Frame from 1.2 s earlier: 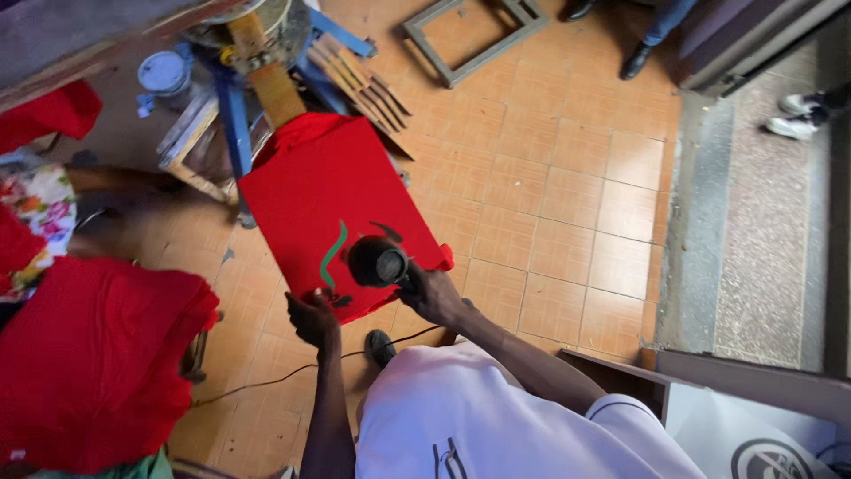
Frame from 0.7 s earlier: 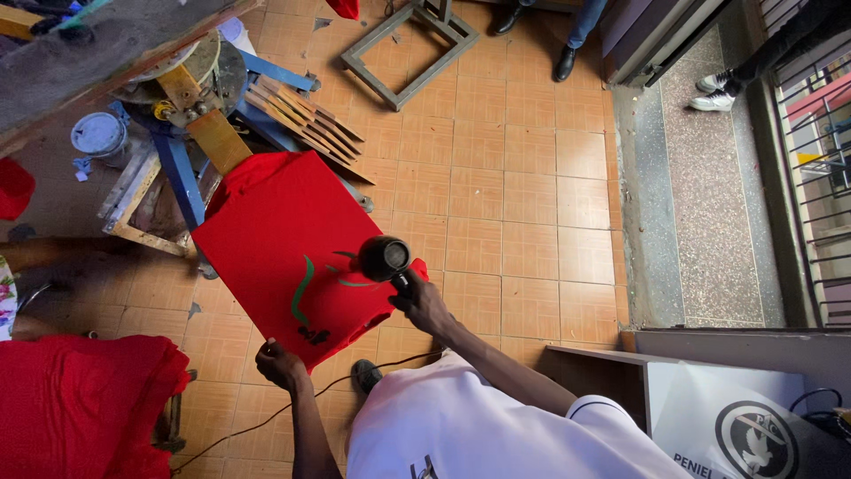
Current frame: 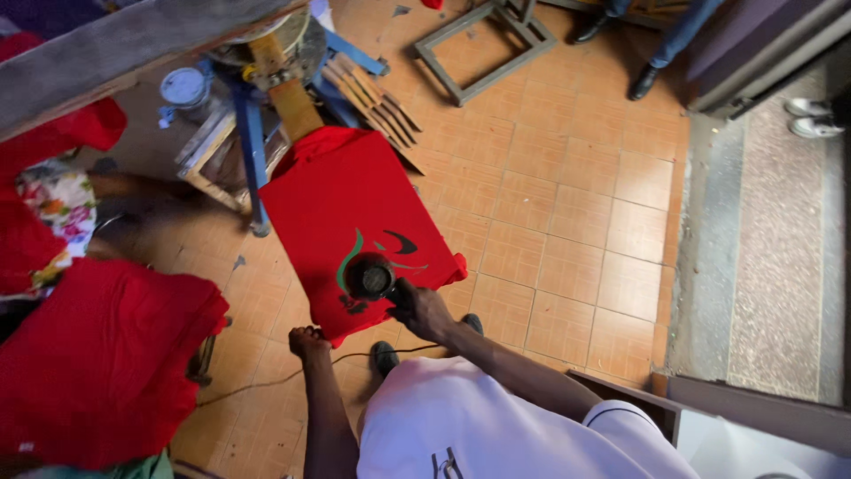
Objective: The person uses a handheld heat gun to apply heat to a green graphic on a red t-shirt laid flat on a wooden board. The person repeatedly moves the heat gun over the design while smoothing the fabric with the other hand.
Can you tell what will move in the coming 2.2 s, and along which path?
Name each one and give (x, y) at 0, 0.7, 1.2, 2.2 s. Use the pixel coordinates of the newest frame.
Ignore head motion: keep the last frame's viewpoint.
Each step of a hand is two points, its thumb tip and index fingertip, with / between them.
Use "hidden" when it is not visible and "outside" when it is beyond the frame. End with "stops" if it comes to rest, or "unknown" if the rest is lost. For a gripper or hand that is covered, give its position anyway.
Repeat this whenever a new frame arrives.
black handheld heat gun: (372, 278) (438, 237) (336, 303) (406, 268)
left hand: (298, 326)/(301, 337) (287, 310)/(307, 316) (303, 318)/(304, 316) (391, 289)/(361, 269)
right hand: (389, 310)/(400, 293) (432, 277)/(442, 265) (357, 331)/(369, 318) (410, 307)/(423, 293)

